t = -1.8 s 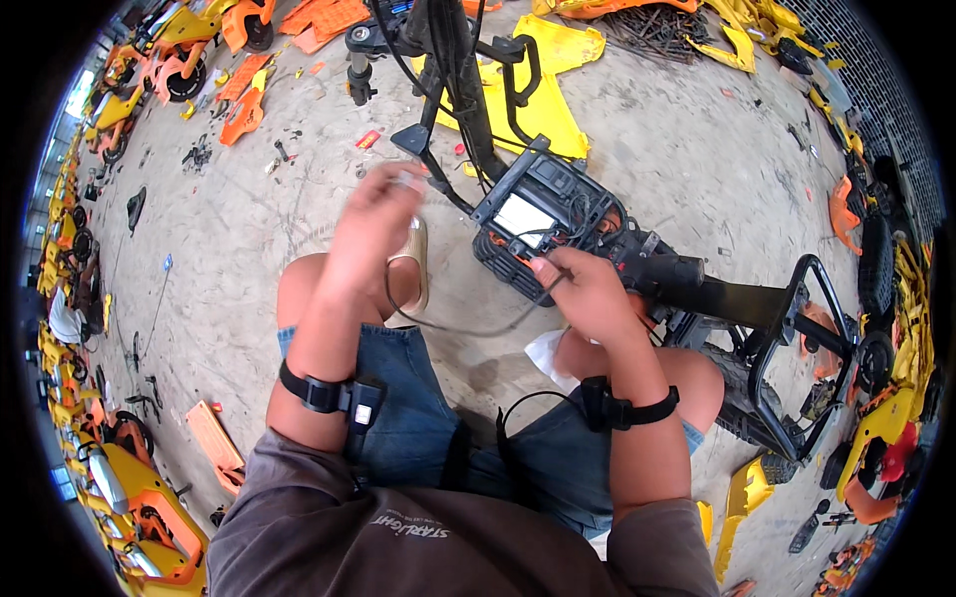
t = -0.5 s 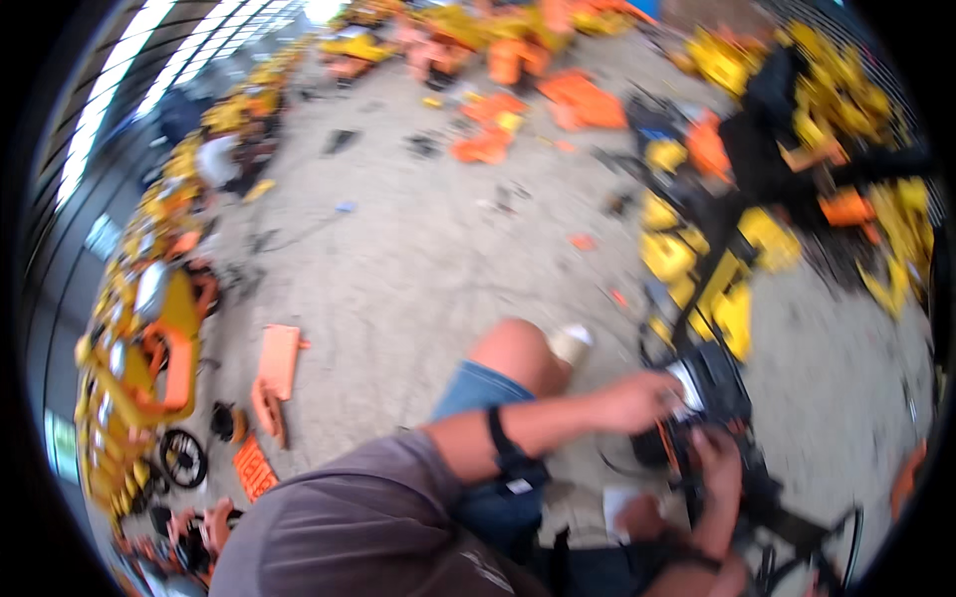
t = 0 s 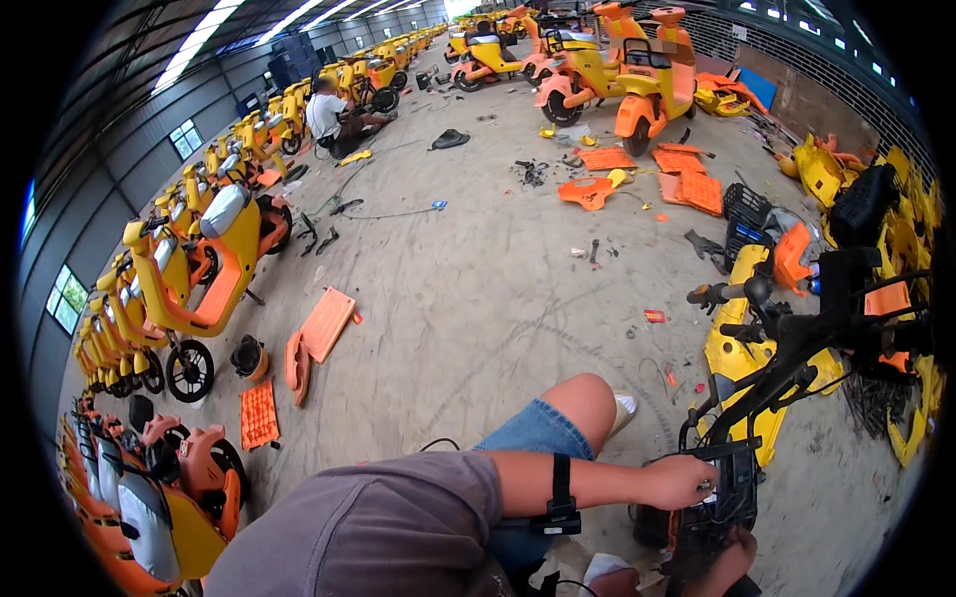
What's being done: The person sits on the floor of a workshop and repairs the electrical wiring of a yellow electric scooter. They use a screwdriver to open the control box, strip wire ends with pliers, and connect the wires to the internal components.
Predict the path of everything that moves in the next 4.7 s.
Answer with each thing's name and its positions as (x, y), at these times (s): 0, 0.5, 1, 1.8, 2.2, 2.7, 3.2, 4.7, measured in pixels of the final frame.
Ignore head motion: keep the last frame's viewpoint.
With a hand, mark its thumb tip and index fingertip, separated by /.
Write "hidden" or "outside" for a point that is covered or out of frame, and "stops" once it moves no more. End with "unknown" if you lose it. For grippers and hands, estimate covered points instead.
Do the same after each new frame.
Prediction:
left hand: (705, 495)/(705, 488) (695, 504)/(696, 498) (700, 500)/(704, 495) (691, 502)/(699, 494) (687, 503)/(697, 495) stops
right hand: (738, 536)/(741, 528) (696, 517)/(699, 506) (699, 517)/(700, 512) (694, 517)/(694, 511) (691, 516)/(692, 510) stops

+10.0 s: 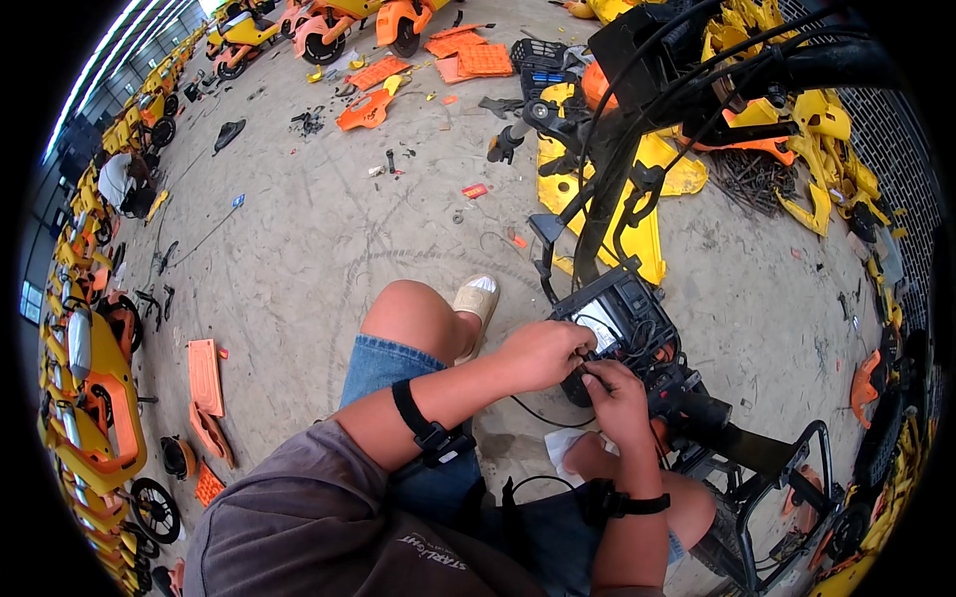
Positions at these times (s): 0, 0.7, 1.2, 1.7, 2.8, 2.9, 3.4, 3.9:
thin black cable: (556, 424) (556, 423) (556, 423) (556, 420) (552, 420) (553, 419) (548, 418) (545, 407)
left hand: (577, 363)/(586, 349) (577, 364)/(586, 351) (581, 361)/(588, 346) (578, 339)/(581, 324) (572, 329)/(572, 317) (572, 329)/(573, 317) (575, 323)/(570, 309) (580, 327)/(578, 321)

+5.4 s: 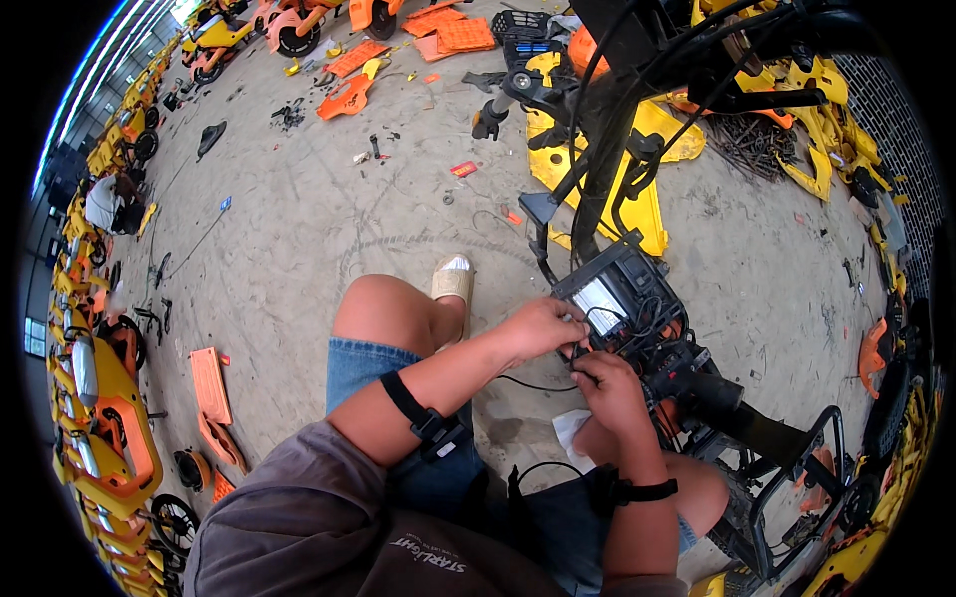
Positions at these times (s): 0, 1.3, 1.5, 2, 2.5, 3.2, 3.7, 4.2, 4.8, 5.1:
thin black cable: (535, 387) (547, 385) (546, 385) (545, 396) (507, 361) (498, 348) (504, 347) stops
left hand: (588, 328)/(585, 327) (595, 349)/(599, 342) (597, 353)/(601, 344) (594, 381)/(601, 372) (595, 379)/(594, 367) (587, 366)/(586, 361) (575, 396)/(572, 390) (571, 398)/(565, 393) stops
right hand: (578, 377)/(579, 366) (581, 375)/(582, 363) (610, 355)/(602, 344) (628, 344)/(610, 342) (621, 345)/(614, 341) (655, 342)/(621, 346) (624, 352)/(611, 351) (611, 357)/(606, 353) (617, 369)/(612, 357) (617, 367)/(612, 356)

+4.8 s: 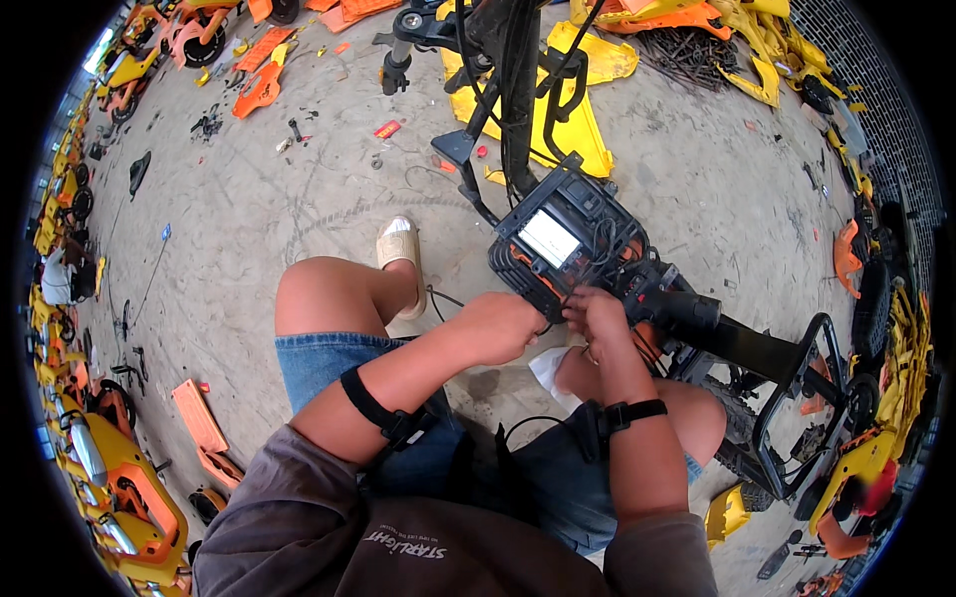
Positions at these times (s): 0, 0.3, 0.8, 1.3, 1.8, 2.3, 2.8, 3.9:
thin black cable: (450, 298) (448, 298) (447, 297) (446, 296) (447, 295) (441, 281) (437, 293) (443, 294)
left hand: (532, 341)/(523, 336) (532, 340)/(523, 336) (531, 340)/(521, 336) (530, 336)/(520, 332) (531, 336)/(523, 332) (538, 329)/(536, 321) (542, 311)/(538, 306) (551, 312)/(547, 307)
right hand: (581, 302)/(574, 290) (580, 299)/(574, 289) (577, 297)/(573, 290) (578, 296)/(572, 290) (581, 294)/(576, 286) (591, 287)/(587, 281) (591, 270)/(584, 272) (598, 268)/(587, 274)

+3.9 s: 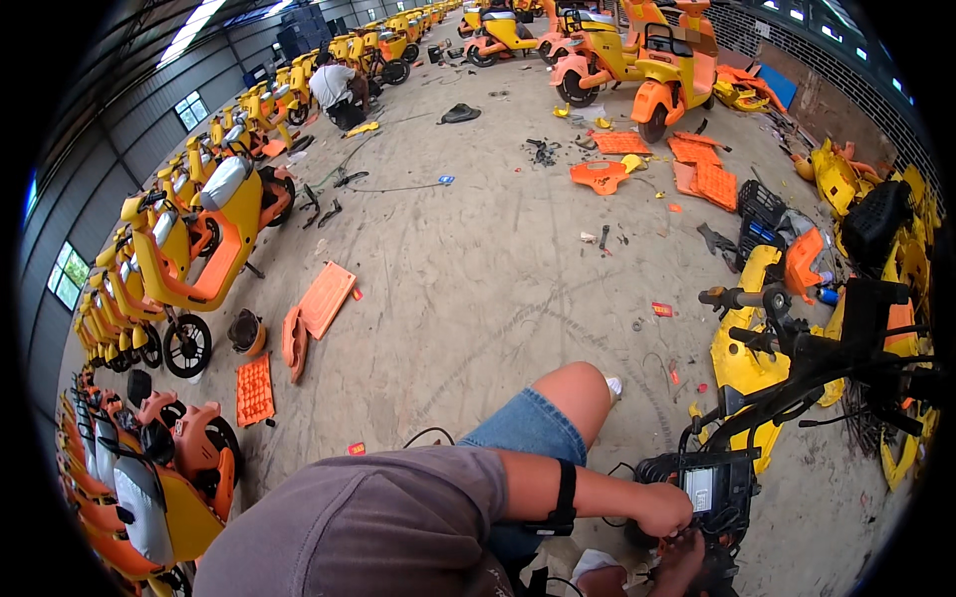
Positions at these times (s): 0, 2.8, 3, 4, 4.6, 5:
thin black cable: (621, 466) (650, 491) (646, 485) (631, 460) (617, 465) (618, 477)
left hand: (666, 535)/(665, 530) (629, 507)/(627, 502) (693, 524)/(688, 521) (670, 516)/(668, 508) (658, 524)/(657, 517) (639, 543)/(639, 538)

